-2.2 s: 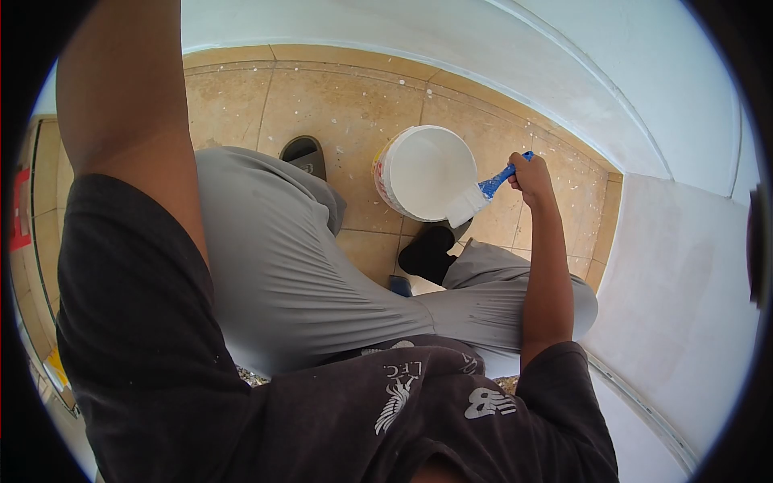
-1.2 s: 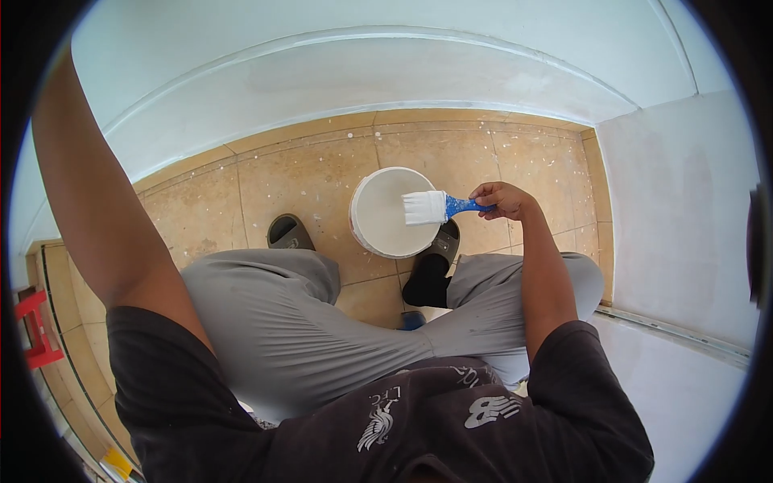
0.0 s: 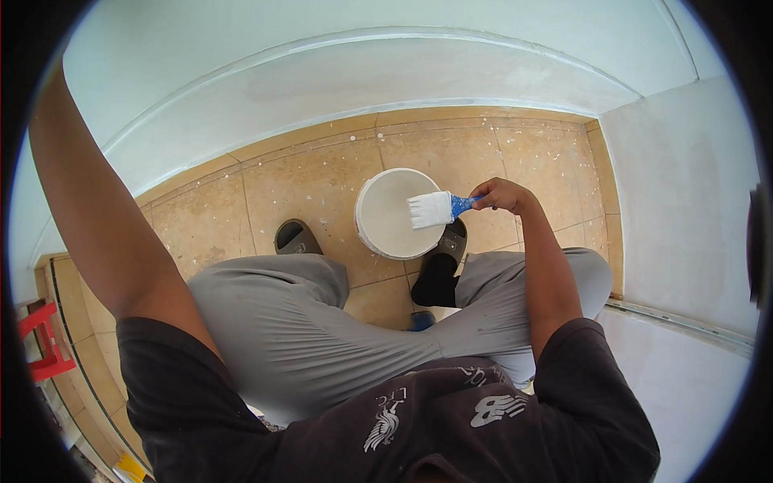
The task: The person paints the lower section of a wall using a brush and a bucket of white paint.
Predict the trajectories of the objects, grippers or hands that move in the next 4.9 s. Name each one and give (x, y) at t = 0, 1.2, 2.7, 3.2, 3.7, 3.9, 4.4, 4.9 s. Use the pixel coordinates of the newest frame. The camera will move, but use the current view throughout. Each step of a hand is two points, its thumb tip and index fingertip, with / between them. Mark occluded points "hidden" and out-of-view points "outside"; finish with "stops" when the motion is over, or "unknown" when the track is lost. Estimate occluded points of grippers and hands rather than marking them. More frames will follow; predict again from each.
blue-handled paintbrush: (453, 206) (394, 110) (423, 103) (501, 106) (338, 116) (360, 98) (485, 102) (297, 127)
right hand: (473, 207)/(470, 203) (403, 142)/(405, 129) (447, 128)/(446, 122) (495, 129)/(500, 126) (378, 141)/(370, 125) (390, 129)/(386, 117) (484, 126)/(489, 121) (322, 154)/(319, 139)

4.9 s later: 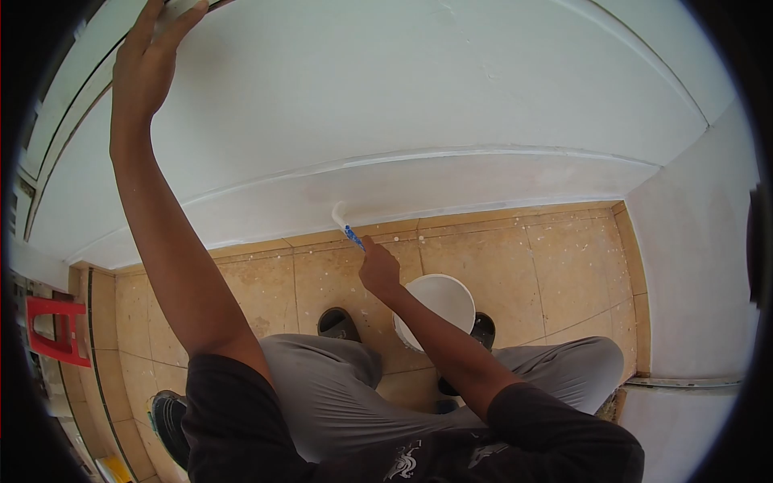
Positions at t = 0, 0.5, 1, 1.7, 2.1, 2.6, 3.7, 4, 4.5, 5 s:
blue-handled paintbrush: (348, 231) (400, 213) (472, 214) (320, 231) (446, 216) (466, 215) (550, 212) (549, 205) (435, 224) (511, 188)
left hand: (201, 4)/outside (192, 22)/(159, 6) (199, 12)/(160, 2) (202, 12)/outside (199, 18)/outside (185, 9)/outside (181, 16)/outside (178, 18)/outside (194, 11)/outside (189, 23)/outside
right hand: (368, 257)/(367, 244) (416, 238)/(418, 234) (473, 239)/(479, 231) (342, 260)/(339, 244) (458, 236)/(462, 231) (462, 241)/(467, 232) (548, 227)/(554, 225) (543, 220)/(549, 216) (439, 239)/(442, 236) (529, 209)/(529, 205)

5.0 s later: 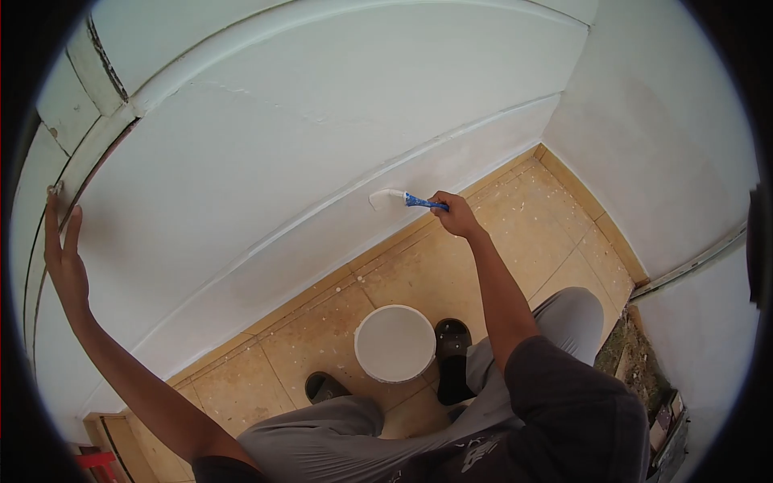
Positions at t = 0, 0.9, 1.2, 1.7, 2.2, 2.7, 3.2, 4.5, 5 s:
blue-handled paintbrush: (408, 199) (338, 246) (273, 299) (461, 187) (497, 184) (495, 178) (422, 202) (458, 236) (401, 303)
right hand: (434, 209)/(432, 205) (358, 272)/(358, 265) (308, 311)/(304, 305) (471, 200)/(475, 198) (525, 182)/(527, 184) (502, 188)/(506, 185) (425, 228)/(430, 225) (476, 236)/(471, 238) (425, 289)/(434, 290)

